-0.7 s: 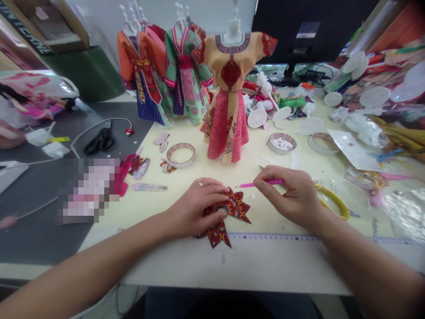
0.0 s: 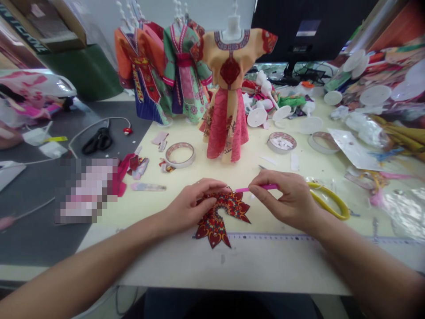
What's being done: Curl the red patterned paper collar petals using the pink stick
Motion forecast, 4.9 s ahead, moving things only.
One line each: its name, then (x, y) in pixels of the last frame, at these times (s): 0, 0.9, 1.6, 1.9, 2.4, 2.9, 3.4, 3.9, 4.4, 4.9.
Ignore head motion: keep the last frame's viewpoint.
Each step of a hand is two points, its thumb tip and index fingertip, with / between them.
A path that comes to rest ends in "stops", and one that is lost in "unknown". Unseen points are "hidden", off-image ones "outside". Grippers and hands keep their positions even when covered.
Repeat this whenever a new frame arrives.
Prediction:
pink stick tool: (256, 188) (256, 189) (252, 194) (250, 195) (249, 196) (247, 197) (246, 195) (246, 193) (247, 190) (254, 181)
left hand: (216, 198)/(228, 187) (216, 200)/(229, 188) (221, 210)/(225, 207) (222, 210)/(228, 208) (221, 212)/(226, 208) (221, 213)/(228, 207) (225, 221)/(230, 208) (228, 225)/(231, 206) stops
right hand: (252, 190)/(253, 193) (251, 191)/(252, 194) (249, 197)/(248, 198) (248, 200)/(245, 199) (246, 203)/(243, 201) (245, 202)/(242, 200) (243, 201)/(244, 199) (243, 198)/(243, 197) (244, 193)/(244, 193) (252, 182)/(252, 184)

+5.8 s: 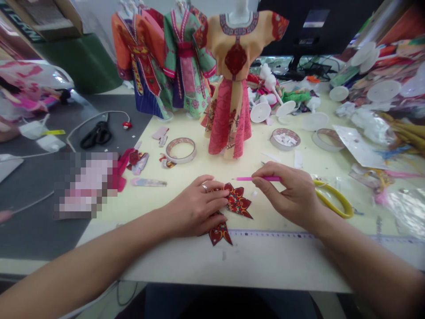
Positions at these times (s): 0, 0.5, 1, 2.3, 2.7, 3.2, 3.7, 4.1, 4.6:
pink stick tool: (258, 179) (258, 179) (258, 180) (258, 179) (258, 179) (258, 180) (258, 180) (262, 177) (267, 172)
left hand: (227, 218)/(231, 204) (225, 214)/(230, 202) (224, 211)/(229, 203) (223, 210)/(230, 200) (223, 210)/(228, 201) (224, 210)/(229, 200) (224, 209)/(228, 199) (203, 179)/(213, 175) (210, 186)/(214, 183)
right hand: (255, 180)/(256, 182) (254, 182)/(255, 183) (255, 183)/(255, 183) (254, 182)/(254, 182) (254, 181)/(255, 183) (254, 182)/(254, 182) (255, 181)/(255, 182) (258, 178)/(260, 180) (263, 171)/(266, 174)

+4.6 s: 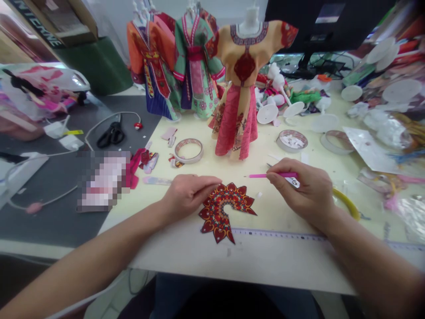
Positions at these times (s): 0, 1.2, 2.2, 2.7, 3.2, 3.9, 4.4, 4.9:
pink stick tool: (272, 175) (287, 134) (305, 137) (240, 207) (235, 211) stops
left hand: (217, 187)/(220, 184) (218, 197)/(226, 193) (216, 193)/(220, 192) (204, 213)/(204, 217) (205, 222)/(206, 228) stops
right hand: (268, 175)/(271, 177) (285, 135)/(279, 133) (300, 136)/(298, 140) (240, 204)/(243, 209) (237, 208)/(239, 212) (234, 208)/(237, 213) (235, 206)/(242, 213) (234, 205)/(241, 214)

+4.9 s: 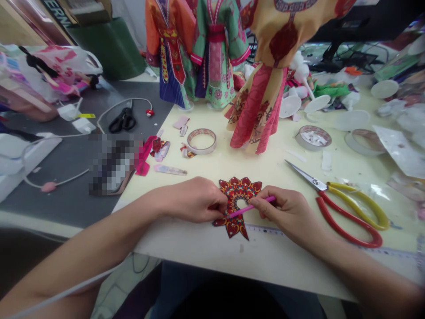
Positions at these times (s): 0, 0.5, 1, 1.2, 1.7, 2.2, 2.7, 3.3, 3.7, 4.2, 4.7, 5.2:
pink stick tool: (251, 206) (253, 206) (250, 208) (252, 208) (260, 205) (262, 199) (264, 197) (264, 197) (264, 196) (265, 197) (264, 196) (266, 203)
left hand: (221, 215)/(217, 220) (219, 212)/(217, 220) (223, 216)/(219, 221) (222, 212)/(219, 221) (221, 213)/(219, 220) (218, 212)/(218, 218) (228, 201)/(231, 204) (224, 198)/(232, 202) (224, 195)/(229, 200) (227, 198)/(233, 202) (224, 196)/(230, 201) (223, 205)/(228, 211)
right hand: (251, 200)/(257, 210) (252, 200)/(258, 209) (253, 204)/(255, 209) (255, 205)/(254, 209) (262, 205)/(260, 207) (265, 199)/(267, 201) (266, 195)/(268, 201) (267, 196)/(268, 202) (268, 196)/(268, 199) (267, 196)/(268, 201) (266, 197)/(268, 200) (268, 202)/(269, 205)

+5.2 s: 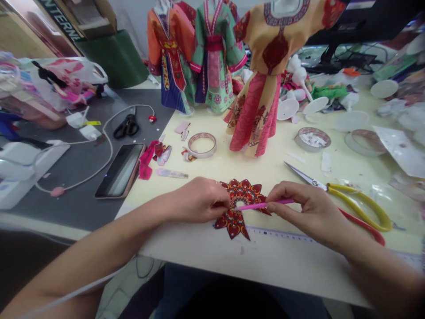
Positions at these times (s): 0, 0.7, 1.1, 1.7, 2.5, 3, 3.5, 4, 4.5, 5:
pink stick tool: (265, 205) (265, 203) (266, 197) (265, 196) (264, 197) (262, 206) (255, 214) stops
left hand: (224, 207)/(228, 214) (223, 205)/(231, 211) (225, 196)/(230, 203) (227, 196)/(230, 201) (226, 195)/(228, 200) (219, 207)/(221, 211) (217, 215)/(215, 221) (218, 217)/(215, 221) (222, 219)/(215, 221) (220, 217)/(217, 221)
right hand: (267, 204)/(268, 207) (266, 203)/(267, 206) (269, 197)/(271, 200) (268, 196)/(269, 199) (268, 197)/(268, 199) (264, 206)/(265, 209) (259, 213)/(259, 216) stops

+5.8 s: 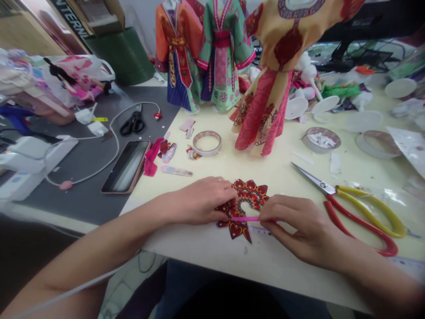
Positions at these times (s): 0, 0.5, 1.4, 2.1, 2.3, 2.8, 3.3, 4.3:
pink stick tool: (258, 219) (259, 221) (263, 215) (266, 216) (266, 219) (284, 203) (287, 199) (297, 191)
left hand: (231, 219)/(228, 209) (228, 216)/(245, 189) (224, 220)/(242, 186) (226, 217)/(247, 187) (227, 207)/(238, 202) (228, 226)/(219, 227) (221, 248)/(212, 245) (217, 249)/(226, 236)
right hand: (269, 223)/(261, 225) (274, 227)/(262, 228) (275, 219)/(267, 220) (278, 220)/(270, 222) (281, 224)/(272, 227) (290, 208)/(287, 205) (292, 203)/(291, 203) (302, 196)/(303, 194)

